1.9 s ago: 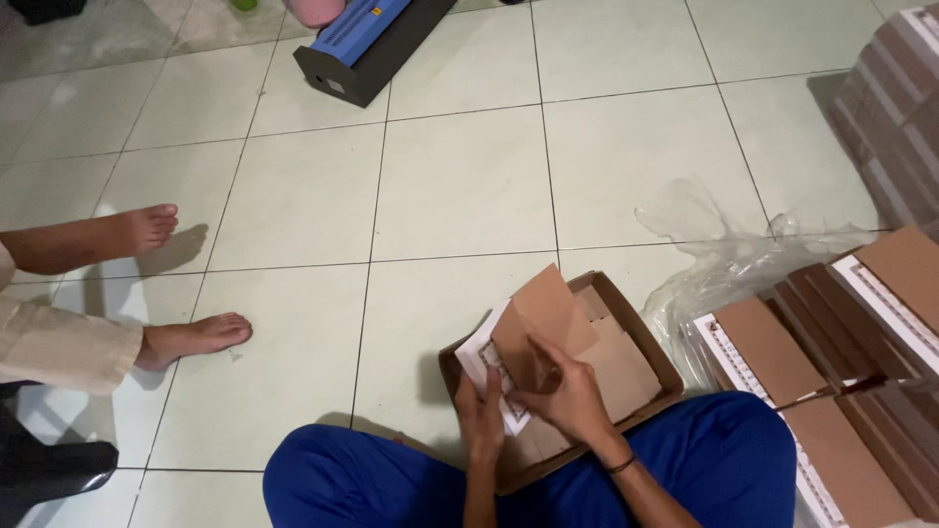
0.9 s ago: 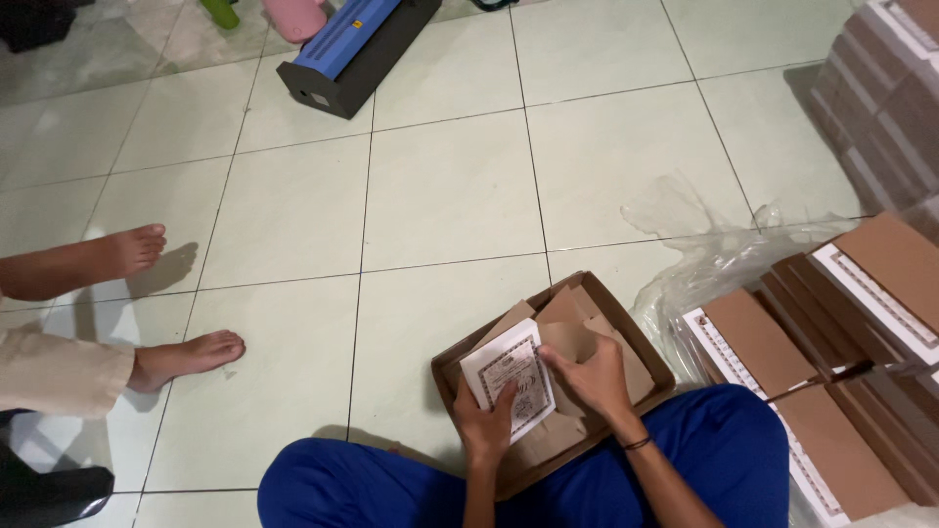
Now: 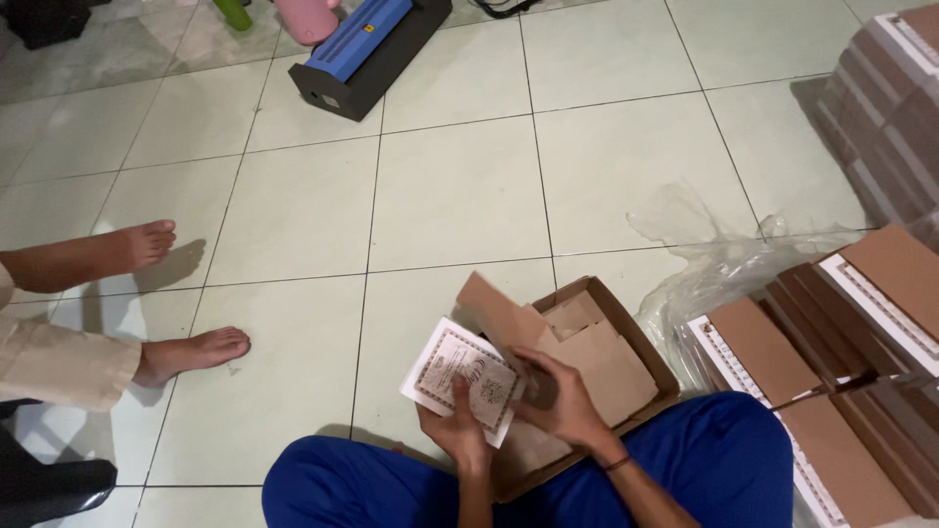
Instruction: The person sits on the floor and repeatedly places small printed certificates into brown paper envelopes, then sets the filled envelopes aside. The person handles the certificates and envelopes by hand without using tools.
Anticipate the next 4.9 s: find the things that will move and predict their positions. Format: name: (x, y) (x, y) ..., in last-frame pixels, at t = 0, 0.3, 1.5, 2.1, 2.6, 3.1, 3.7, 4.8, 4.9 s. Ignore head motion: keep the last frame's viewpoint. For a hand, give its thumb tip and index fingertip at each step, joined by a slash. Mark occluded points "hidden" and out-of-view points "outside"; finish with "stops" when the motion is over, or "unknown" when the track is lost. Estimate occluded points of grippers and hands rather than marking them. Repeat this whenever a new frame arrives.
white printed booklet: (464, 380) (473, 381) (683, 451) outside outside outside hidden hidden hidden
brown paper cover: (502, 317) (501, 325) (541, 360) stops
white printed booklet: hidden hidden outside outside outside outside (465, 393) (496, 403) (495, 401)
brown paper cover: hidden hidden outside outside outside (907, 433) (452, 398) (517, 384) (517, 382)
left hand: (458, 377)/(438, 373) (463, 377)/(441, 372) (607, 446)/(607, 430) outside (752, 455)/(754, 437) (646, 422)/(647, 431) (449, 390)/(442, 363) (501, 398)/(505, 385) (499, 397)/(505, 382)
right hand: (513, 404)/(513, 351) (522, 365)/(527, 363) (697, 490)/(693, 469) outside outside outside (537, 383)/(530, 342) (496, 414)/(508, 365) (500, 406)/(513, 358)

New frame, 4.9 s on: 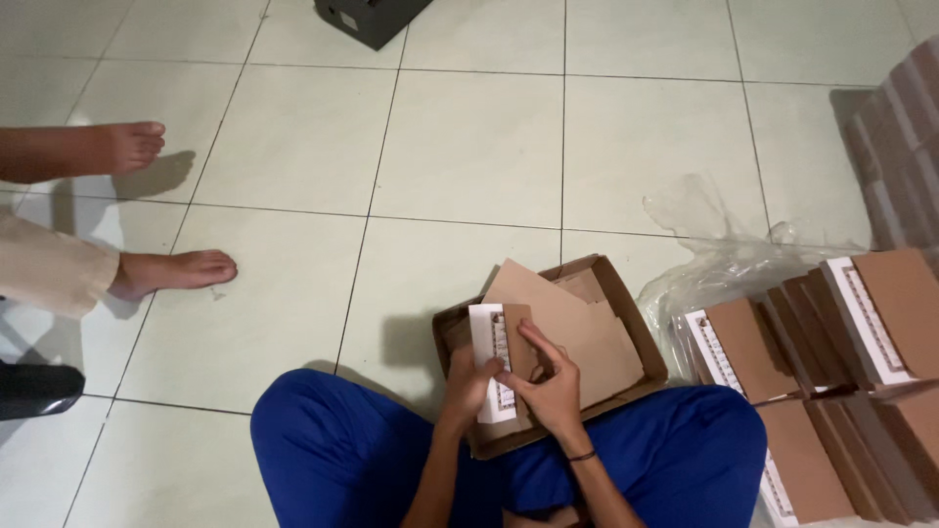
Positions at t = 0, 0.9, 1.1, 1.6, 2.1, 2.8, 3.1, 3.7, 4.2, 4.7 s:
white printed booklet: (493, 364) (502, 352) (509, 354) (512, 360) (497, 367) (476, 350) (501, 355) (493, 353) (482, 346) (495, 354)
brown paper cover: (519, 349) (557, 350) (569, 356) (573, 359) (566, 364) (538, 316) (562, 313) (563, 309) (548, 292) (555, 296)
left hand: (498, 361)/(505, 347) (500, 350)/(485, 316) (505, 354)/(493, 319) (508, 359)/(496, 321) (495, 349)/(483, 331) (465, 325)/(448, 321) (492, 339)/(476, 332) (478, 337)/(463, 332) (463, 334)/(452, 323) (471, 344)/(448, 336)
right hand: (500, 370)/(520, 325) (541, 342)/(548, 330) (558, 342)/(563, 332) (553, 333)/(564, 327) (556, 339)/(565, 325) (515, 340)/(538, 328) (552, 330)/(574, 325) (549, 331)/(568, 335) (548, 337)/(550, 360) (555, 335)/(555, 359)

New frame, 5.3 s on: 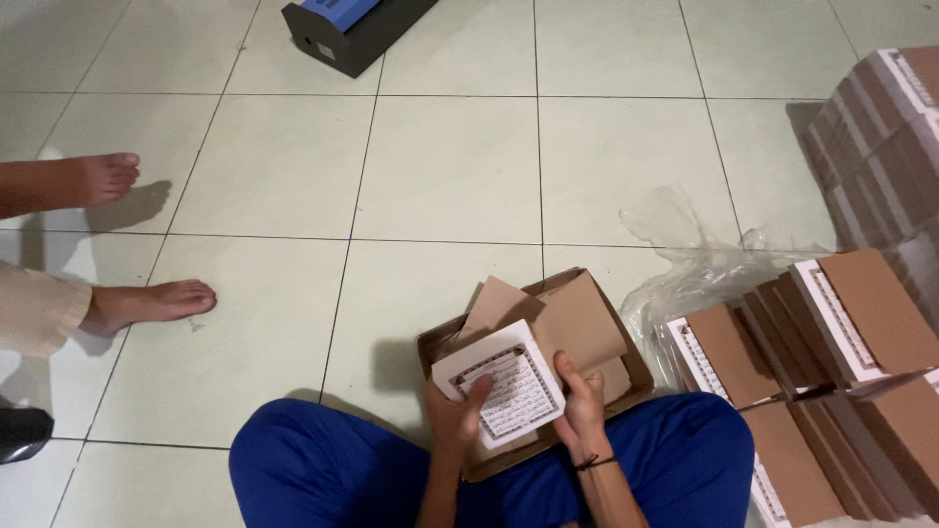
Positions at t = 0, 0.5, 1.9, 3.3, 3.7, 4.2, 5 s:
white printed booklet: (499, 384) (524, 388) (478, 366) (495, 376) (497, 381) (512, 380) (468, 372)
brown paper cover: (577, 326) (565, 334) (526, 325) (558, 382) (559, 386) (564, 396) (519, 332)
left hand: (489, 380)/(468, 366) (517, 397)/(502, 377) (473, 363)/(469, 354) (498, 379)/(480, 361) (500, 382)/(484, 357) (511, 387)/(488, 359) (473, 370)/(446, 362)
right hand: (558, 358)/(558, 352) (558, 364)/(545, 357) (505, 386)/(512, 346) (547, 355)/(574, 373) (550, 359)/(557, 347) (550, 354)/(553, 353) (493, 378)/(503, 365)

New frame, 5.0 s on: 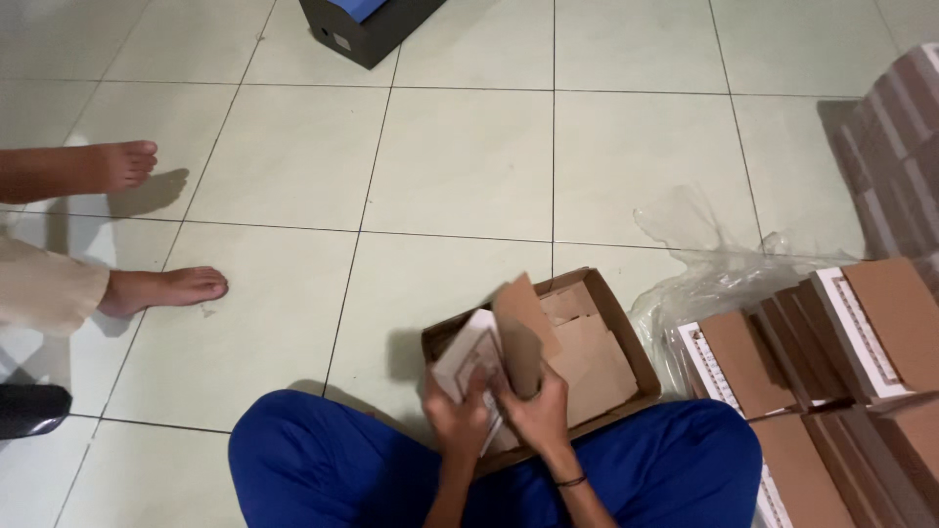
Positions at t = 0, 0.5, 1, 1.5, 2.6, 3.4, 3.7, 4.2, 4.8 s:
white printed booklet: (472, 370) (474, 375) (444, 367) (456, 373) (451, 368) (596, 449) (687, 513) outside hidden
brown paper cover: (524, 331) (561, 348) (483, 300) (516, 313) (563, 316) (544, 332) stops
left hand: (478, 367)/(450, 358) (468, 360)/(450, 352) (431, 356)/(409, 350) (447, 358)/(425, 354) (438, 358)/(414, 343) (512, 428)/(517, 376) (640, 484)/(631, 449) outside/(684, 510) (623, 441)/(629, 438)
right hand: (497, 377)/(508, 364) (557, 342)/(555, 344) (482, 394)/(505, 353) (515, 363)/(545, 366) (571, 350)/(567, 373) (628, 459)/(623, 439) outside/(753, 527) outside (839, 361)/(934, 337)

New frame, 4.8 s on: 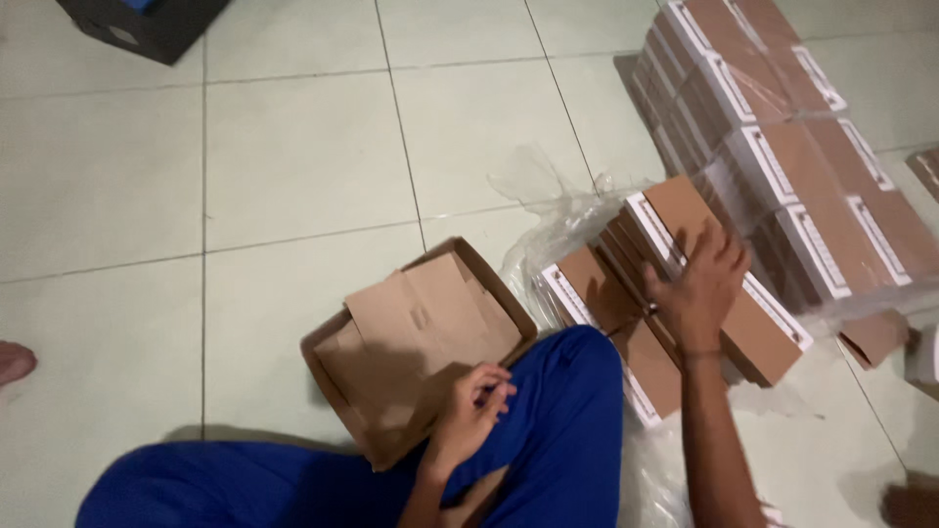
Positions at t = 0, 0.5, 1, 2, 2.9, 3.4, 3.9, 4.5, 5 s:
white printed booklet: (672, 223) (665, 227) (493, 293) (370, 356) (385, 370) (377, 375) (355, 370) (368, 373) (357, 364)
brown paper cover: (685, 213) (675, 219) (501, 293) (426, 324) (445, 356) (443, 349) (394, 319) (418, 301) (398, 294)
left hand: (505, 386)/(511, 382) (478, 384)/(488, 386) (458, 388)/(442, 330) (373, 353)/(358, 340) (384, 363)/(364, 345) (370, 355)/(357, 347) (338, 351)/(314, 346) (348, 355)/(329, 347) (333, 352)/(318, 347)
right hand: (651, 269)/(703, 233) (660, 257)/(660, 228) (526, 335)/(530, 326) (421, 328)/(423, 334) (421, 321)/(456, 335) (428, 324)/(434, 323) (404, 345)/(405, 342) (419, 330)/(427, 324) (415, 334)/(452, 360)

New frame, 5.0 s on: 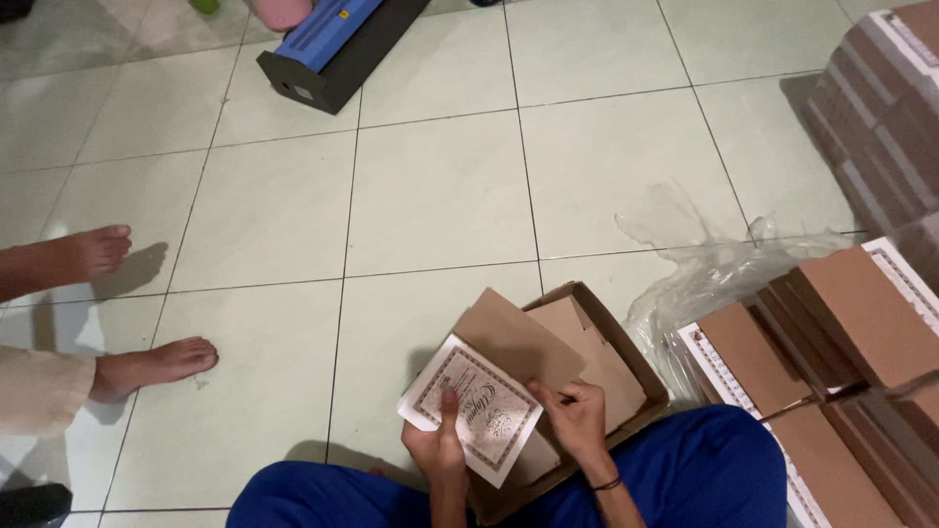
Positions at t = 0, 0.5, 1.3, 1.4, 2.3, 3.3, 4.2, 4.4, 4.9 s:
white printed booklet: (471, 409) (479, 416) (503, 418) (506, 415) (521, 414) (484, 390) (499, 408) (500, 407) (499, 421)
brown paper cover: (518, 342) (535, 342) (560, 346) (564, 342) (542, 400) (510, 375) (555, 400) (558, 398) (563, 404)
left hand: (449, 392)/(435, 383) (460, 400)/(446, 386) (488, 404)/(473, 391) (491, 408)/(475, 393) (527, 447)/(476, 364) (496, 400)/(485, 399) (498, 399)/(485, 390) (498, 401)/(482, 384) (497, 410)/(484, 395)
right hand: (530, 384)/(568, 418) (541, 383)/(571, 413) (555, 371)/(568, 365) (561, 370)/(571, 364) (574, 410)/(559, 401) (503, 411)/(524, 357) (532, 381)/(539, 381) (528, 375)/(544, 386) (544, 379)/(557, 374)

